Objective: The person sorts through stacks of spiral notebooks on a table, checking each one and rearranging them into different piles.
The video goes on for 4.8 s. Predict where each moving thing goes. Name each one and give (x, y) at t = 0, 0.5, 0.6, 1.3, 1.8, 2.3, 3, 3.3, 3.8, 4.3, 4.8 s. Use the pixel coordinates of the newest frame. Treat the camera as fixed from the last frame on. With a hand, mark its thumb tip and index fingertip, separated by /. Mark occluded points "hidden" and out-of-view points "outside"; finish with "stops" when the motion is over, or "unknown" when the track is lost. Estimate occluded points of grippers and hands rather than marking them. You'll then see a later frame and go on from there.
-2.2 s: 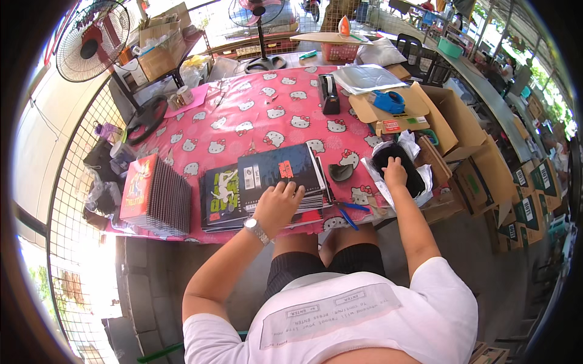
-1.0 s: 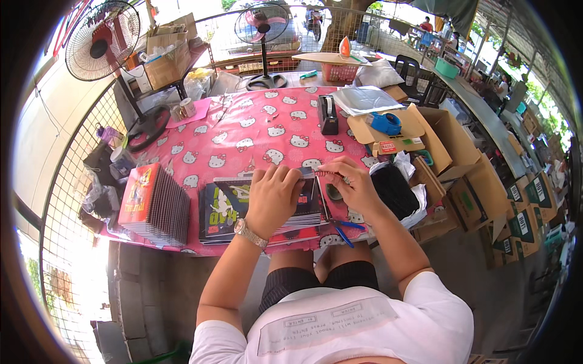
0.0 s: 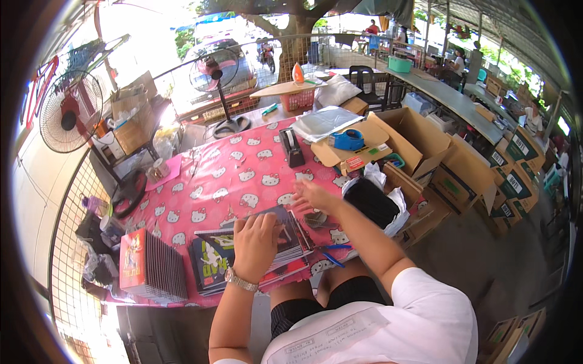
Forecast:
black spiral notebook with green sports cover: (244, 235) (243, 236) (246, 231) (250, 224) (248, 235) (251, 238) (259, 233) (261, 230) (262, 228) (243, 209) (249, 208)
olive green rubber pad: (315, 219) (302, 197) (291, 190) (270, 221) (258, 222) (251, 209) (242, 205) (234, 209) (236, 203) (320, 217) (319, 220)
blue-handled pliers: (330, 252) (330, 252) (330, 252) (330, 252) (330, 252) (330, 252) (330, 252) (330, 252) (330, 252) (330, 252) (282, 229)
thin black spiral coil: hidden hidden hidden (328, 214) (321, 220) (306, 213) (294, 210) (282, 207) (272, 210) (241, 187) (246, 190)
left hand: (282, 225)/(276, 220) (269, 232)/(255, 230) (274, 230)/(259, 228) (286, 228)/(271, 215) (291, 225)/(268, 211) (266, 224)/(249, 210) (250, 219)/(236, 210) (249, 218)/(238, 213) (249, 218)/(237, 212) (233, 212)/(231, 215) (237, 216)/(234, 217)
right hand: (296, 198)/(296, 194) (301, 209)/(297, 198) (304, 197)/(284, 187) (308, 212)/(280, 209) (308, 200)/(272, 195) (273, 204)/(254, 199) (264, 193)/(245, 193) (257, 202)/(242, 199) (257, 197)/(240, 199) (326, 239)/(327, 222) (288, 232)/(287, 212)

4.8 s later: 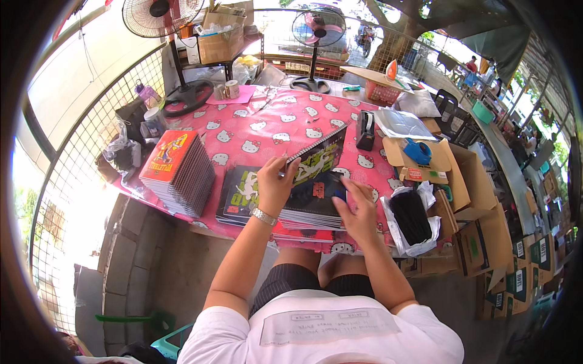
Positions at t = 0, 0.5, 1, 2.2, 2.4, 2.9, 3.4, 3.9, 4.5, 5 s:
black spiral notebook with green sports cover: (317, 159) (316, 152) (246, 189) stops
black spiral notebook with green sports cover: (312, 193) (312, 193) (312, 193) (308, 179) (318, 176) (316, 176) (313, 176) (317, 174) (306, 176) (311, 180)
blue-handled pliers: (339, 194) (312, 195) (353, 231) (352, 240) stops
thin black spiral coil: (317, 143) (317, 146) (269, 191) hidden hidden hidden hidden hidden hidden hidden
left hand: (297, 162)/(292, 162) (293, 172)/(294, 160) (225, 201)/(221, 194) (331, 174)/(334, 166) (342, 178)/(338, 170) (343, 184)/(335, 176) (346, 184)/(337, 177) (353, 185)/(353, 172) (345, 188)/(346, 180) (336, 187)/(325, 172)
right hand: (338, 200)/(346, 181) (314, 188)/(306, 184) (353, 228)/(355, 224) (411, 192)/(409, 188) (414, 193)/(412, 191) (361, 184)/(356, 175) (364, 184)/(360, 176) (368, 184)/(364, 170) (358, 215)/(365, 208) (356, 198)/(371, 193)

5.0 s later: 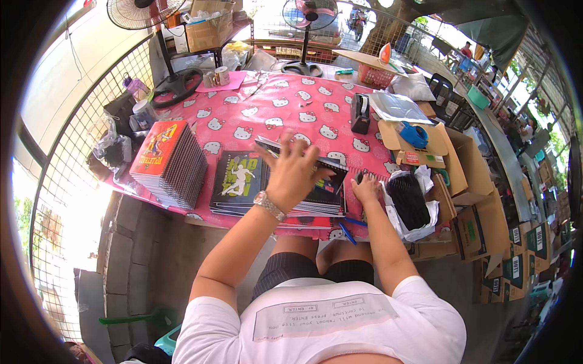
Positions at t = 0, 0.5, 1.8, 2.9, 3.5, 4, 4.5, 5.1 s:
black spiral notebook with green sports cover: (301, 168) (313, 168) (309, 174) (313, 178) (320, 177) (318, 157) (315, 155) (314, 140)
olive green rubber pad: (361, 179) (356, 181) (340, 159) (319, 147) (309, 142) (351, 190) stops
blue-handled pliers: (348, 227) (348, 227) (348, 227) (348, 227) (348, 227) (348, 227) (352, 197) (297, 186)
thin black spiral coil: (369, 176) (379, 184) (362, 190) (346, 180) (334, 165) (320, 135) (315, 138) (312, 131)
left hand: (326, 173)/(315, 158) (333, 176)/(317, 157) (324, 179)/(315, 159) (311, 171)/(300, 151) (297, 160)/(289, 151) (295, 146)/(289, 144) (288, 153)/(284, 153) (281, 160)/(282, 151)
right hand: (347, 183)/(362, 176) (346, 184)/(356, 174) (355, 157)/(332, 144) (322, 151)/(310, 140) (315, 151)/(301, 145) (345, 190)/(350, 183) (344, 201)/(359, 182) (306, 183)/(293, 181)

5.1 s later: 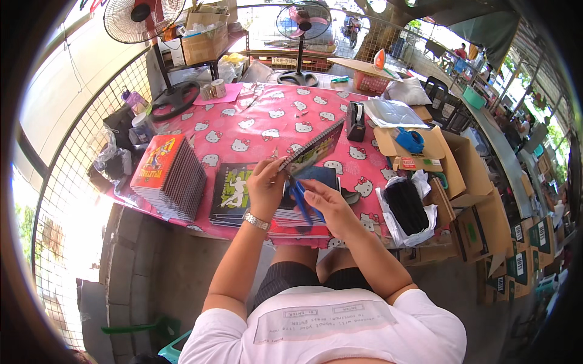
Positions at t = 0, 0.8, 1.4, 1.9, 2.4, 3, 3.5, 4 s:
black spiral notebook with green sports cover: (315, 149) (243, 180) stops
black spiral notebook with green sports cover: (312, 187) (312, 187) (310, 178) (305, 171) (303, 176) (300, 182) (308, 176) (311, 171)
olive green rubber pad: (350, 196) (350, 196) (350, 196) (350, 196) (350, 196) (350, 196) (358, 165) (370, 166)
blue-handled pliers: (299, 195) (356, 236) stops
thin black spiral coil: (313, 141) (263, 183) hidden hidden hidden hidden hidden hidden
thin black spiral coil: hidden hidden hidden (370, 173) (360, 183) (356, 184) (365, 194) (373, 191)
left hand: (283, 169)/(284, 160) (310, 209)/(317, 194) (315, 174)/(320, 165) (329, 173)/(324, 165) (334, 180)/(323, 174) (334, 187)/(334, 179) (331, 189)/(318, 175) (331, 189)/(317, 172)
right hand: (307, 192)/(295, 190) (398, 199)/(404, 194) (408, 187)/(406, 184) (359, 174)/(355, 163) (350, 187)/(344, 178) (357, 164)/(355, 157) (352, 173)/(350, 163) (368, 171)/(347, 158)

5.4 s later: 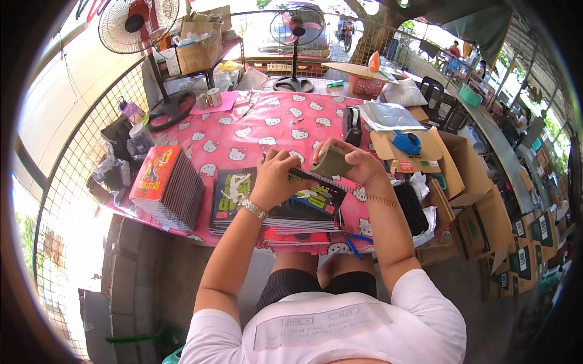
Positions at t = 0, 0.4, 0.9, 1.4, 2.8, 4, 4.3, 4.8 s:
black spiral notebook with green sports cover: (308, 189) (310, 192) (309, 183) (314, 183) (303, 158) (235, 199) stops
olive green rubber pad: (332, 162) (314, 163) (304, 151) (308, 151) (351, 198) stops
blue-handled pliers: (353, 241) (353, 241) (353, 241) (353, 241) (305, 189) (354, 235) stops
thin black spiral coil: (352, 190) (343, 187) (329, 176) (330, 178) (300, 141) (255, 199) (255, 199) hidden
left hand: (309, 182)/(296, 164) (310, 184)/(296, 166) (290, 171)/(280, 162) (296, 169)/(285, 157) (278, 159)/(275, 157) (216, 209)/(211, 205) (309, 222)/(312, 211) (301, 188)/(310, 178)
right hand: (335, 159)/(316, 153) (320, 163)/(310, 157) (318, 145)/(298, 141) (315, 148)/(298, 144) (294, 184)/(301, 164) (385, 204)/(389, 200) (391, 200)/(396, 196) (403, 191)/(400, 187)

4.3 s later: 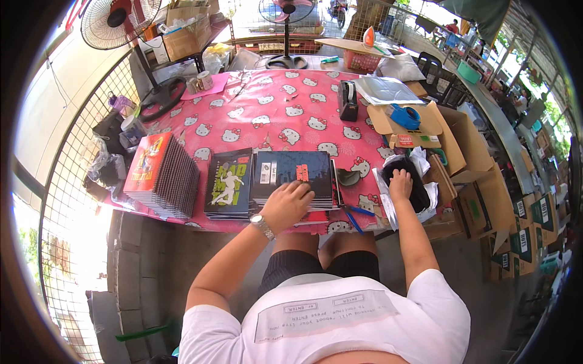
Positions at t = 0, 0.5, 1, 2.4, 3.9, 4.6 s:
olive green rubber pad: (348, 177) (348, 177) (348, 177) (348, 177) hidden (344, 140)
thin black spiral coil: hidden hidden (378, 159) (383, 161) (339, 169) (358, 185)
left hand: (308, 203)/(310, 191) (298, 168)/(307, 157) (308, 167)/(309, 159) (313, 167)/(308, 158) (318, 171)/(320, 159) (313, 181)/(298, 169)
right hand: (393, 178)/(397, 175) (404, 170)/(402, 165) (367, 160)/(359, 150) (383, 143)/(372, 137) (331, 168)/(331, 153) (348, 149)/(342, 137)

